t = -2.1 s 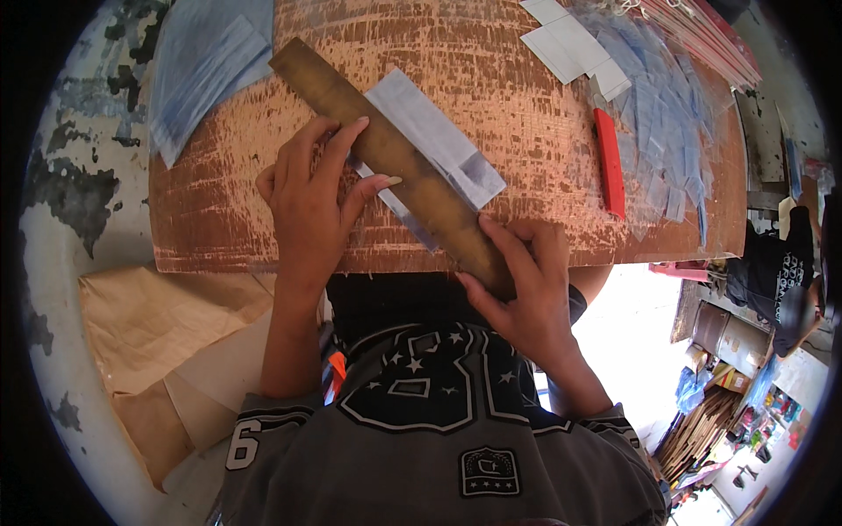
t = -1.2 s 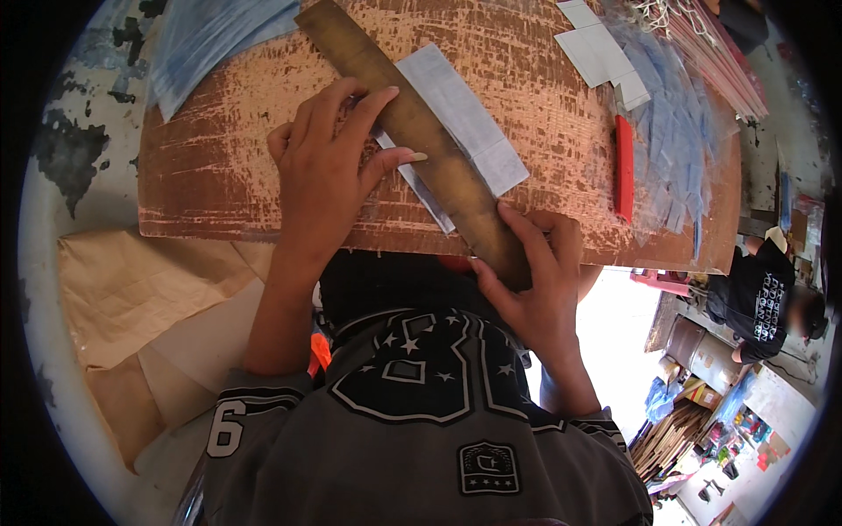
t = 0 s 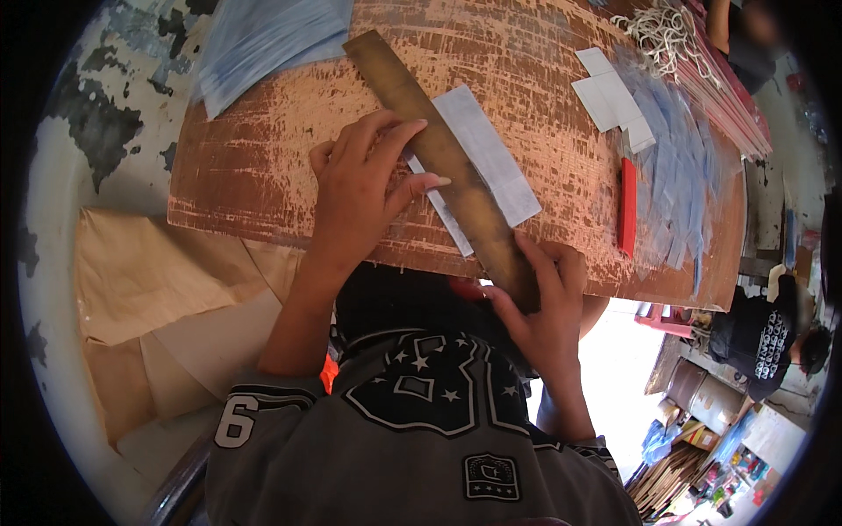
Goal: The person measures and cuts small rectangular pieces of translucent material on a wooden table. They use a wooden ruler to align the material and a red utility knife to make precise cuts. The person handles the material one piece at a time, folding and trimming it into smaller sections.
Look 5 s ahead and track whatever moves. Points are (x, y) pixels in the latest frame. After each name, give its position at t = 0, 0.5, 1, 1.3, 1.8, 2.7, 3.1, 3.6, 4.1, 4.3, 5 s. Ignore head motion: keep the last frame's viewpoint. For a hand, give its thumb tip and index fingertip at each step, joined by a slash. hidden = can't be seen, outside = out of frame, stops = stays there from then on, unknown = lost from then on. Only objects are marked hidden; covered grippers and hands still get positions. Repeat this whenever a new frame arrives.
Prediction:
left hand: (435, 179)/(418, 125) (404, 183)/(394, 144) (407, 185)/(397, 145) (409, 185)/(396, 143) (402, 175)/(390, 138) (388, 161)/(376, 131) (387, 168)/(374, 135) (400, 170)/(386, 136) (388, 173)/(387, 140) (383, 173)/(384, 142) (423, 192)/(420, 154)
right hand: (492, 288)/(521, 238) (542, 245)/(559, 210) (543, 242)/(559, 210) (542, 241)/(557, 210) (547, 236)/(553, 210) (545, 224)/(545, 205) (543, 232)/(544, 212) (560, 229)/(556, 214) (559, 233)/(557, 217) (562, 233)/(560, 216) (627, 217)/(642, 195)

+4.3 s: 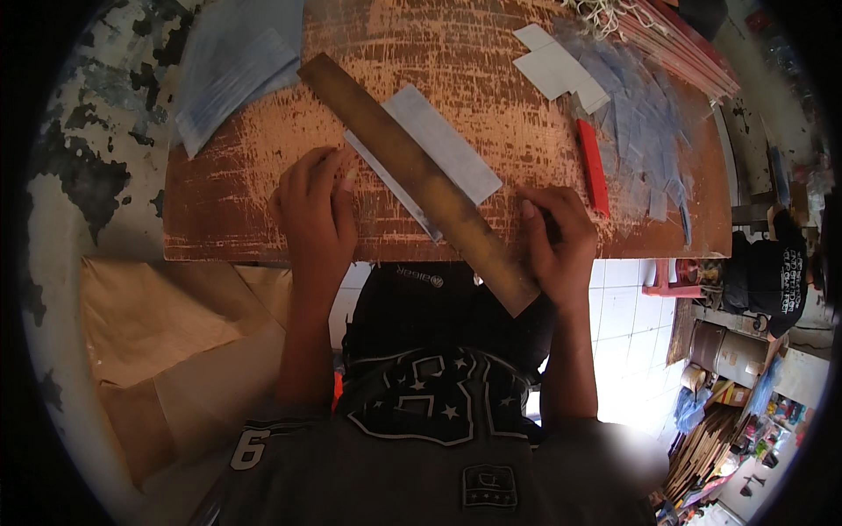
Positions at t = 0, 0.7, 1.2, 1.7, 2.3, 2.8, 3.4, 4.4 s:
red utility knife: (592, 163) (592, 165) (589, 163) (536, 218) (503, 227) (495, 225) (509, 249) (495, 223)
left hand: (348, 185)/(346, 156) (386, 194)/(377, 160) (432, 222)/(422, 178) (435, 226)/(424, 183) (439, 228)/(442, 169) stops
right hand: (530, 209)/(524, 193) (591, 179)/(602, 154) (586, 174)/(601, 145) (549, 245)/(541, 200) (522, 258)/(505, 211) (516, 261)/(499, 214) (537, 299)/(515, 241) (520, 256)/(501, 213)

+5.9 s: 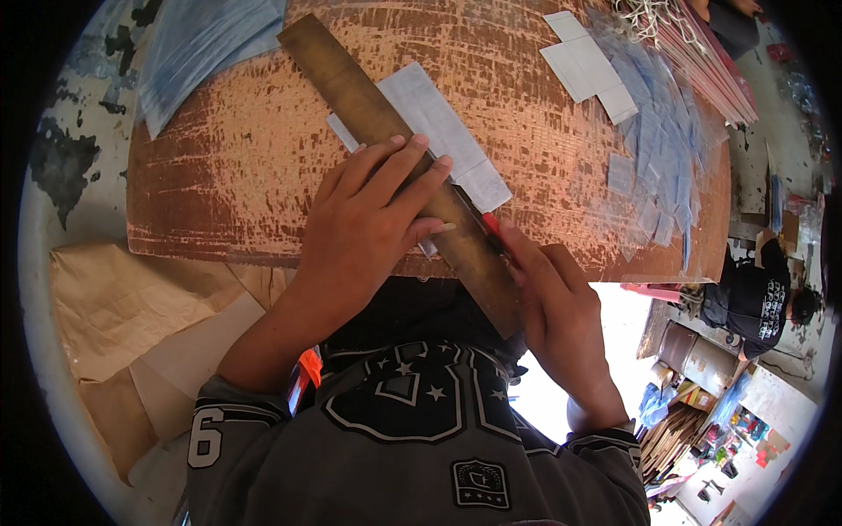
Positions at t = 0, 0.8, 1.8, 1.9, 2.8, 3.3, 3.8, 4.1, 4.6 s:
red utility knife: (499, 233) (521, 251) (506, 252) (510, 255) (499, 230) (497, 238) (515, 263) (511, 240) (495, 230)
right hand: (522, 274)/(507, 224) (540, 294)/(529, 247) (532, 309)/(517, 245) (534, 313)/(519, 250) (526, 276)/(509, 222) (524, 300)/(510, 232) (539, 322)/(529, 258) (532, 286)/(521, 231) (518, 278)/(505, 222)

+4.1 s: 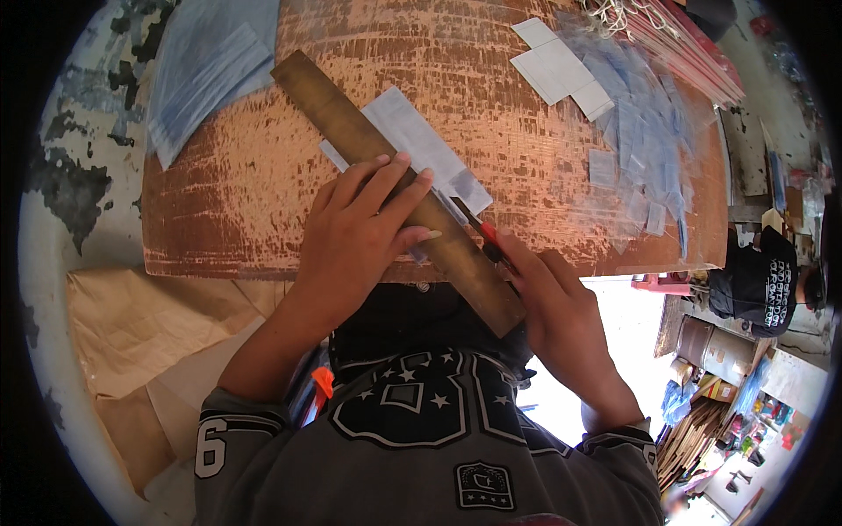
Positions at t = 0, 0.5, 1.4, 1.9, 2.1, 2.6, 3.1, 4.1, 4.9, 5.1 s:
red utility knife: (496, 242) (480, 234) (514, 251) (478, 230) (477, 231) (486, 246) (497, 260) (479, 231) (479, 240) (480, 245)
right hand: (521, 284)/(503, 232) (507, 278)/(487, 225) (541, 298)/(520, 244) (512, 280)/(487, 224) (501, 290)/(487, 219) (520, 309)/(496, 237) (532, 322)/(508, 253) (497, 290)/(488, 220) (524, 301)/(489, 236) (523, 310)/(494, 238)

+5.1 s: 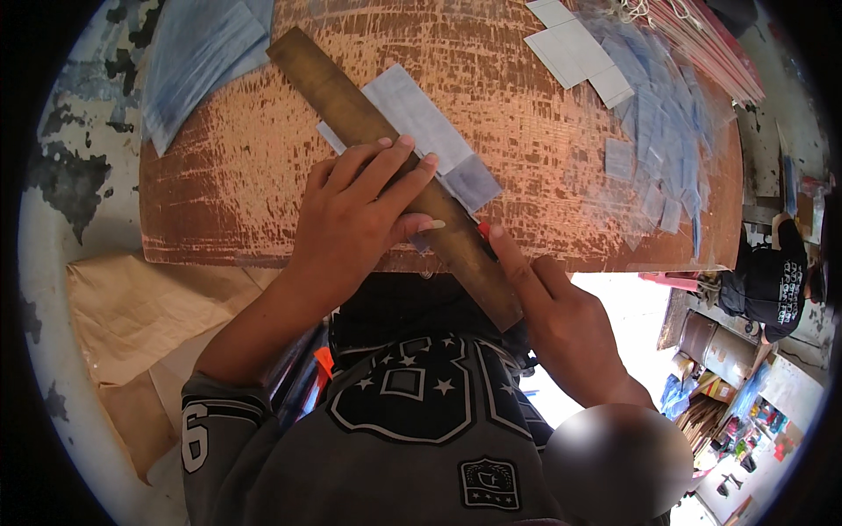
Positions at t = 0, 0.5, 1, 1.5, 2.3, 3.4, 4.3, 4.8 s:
long brown ruler: (393, 168) (395, 170) (400, 169) (401, 165) (402, 165) (627, 103) stops
red utility knife: (488, 234) (507, 256) (624, 164) (608, 160) stops
left hand: (427, 227)/(430, 163) (426, 226)/(432, 163) (425, 224)/(433, 160) (430, 227)/(434, 160) (434, 230)/(430, 151) (363, 170)/(372, 168) (421, 224)/(433, 196) (424, 227)/(434, 198)
right hand: (530, 305)/(503, 229) (544, 320)/(521, 250) (619, 199)/(635, 157) (609, 175)/(626, 141) (460, 284)/(486, 219) (633, 189)/(658, 159) (489, 188)/(507, 178) (487, 177)/(507, 166)

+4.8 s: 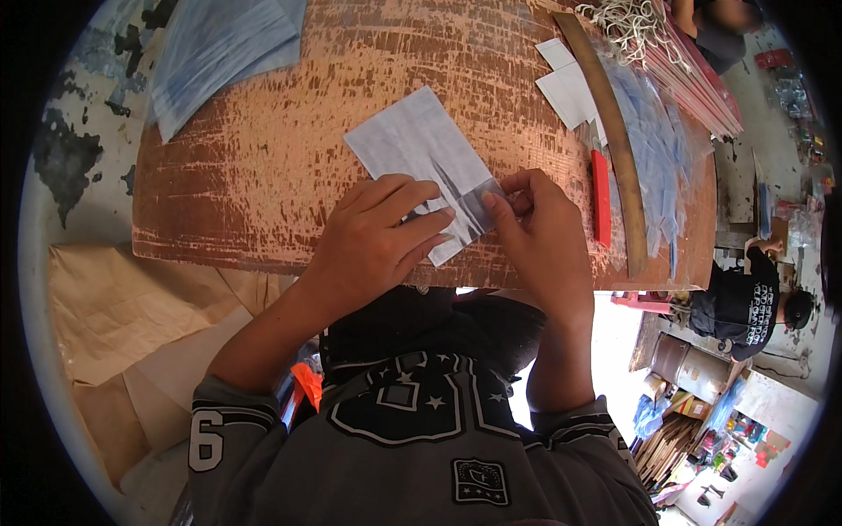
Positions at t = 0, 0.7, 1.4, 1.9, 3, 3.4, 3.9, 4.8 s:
small stack of translucent plastic sheets: (428, 174) (428, 173) (427, 175) (421, 172) (438, 216) (430, 187) (457, 196) (474, 213)
left hand: (433, 244)/(445, 217) (431, 245)/(445, 221) (429, 244)/(442, 221) (428, 245)/(442, 224) (394, 196)/(424, 182) (422, 199)/(420, 158) (449, 213)/(440, 164) (473, 233)/(472, 200)
right hand: (493, 200)/(510, 191) (484, 220)/(499, 193) (511, 226)/(491, 201) (483, 195)/(481, 184) (504, 268)/(495, 238) (496, 276)/(497, 245) (545, 235)/(526, 213) (539, 232)/(533, 234)

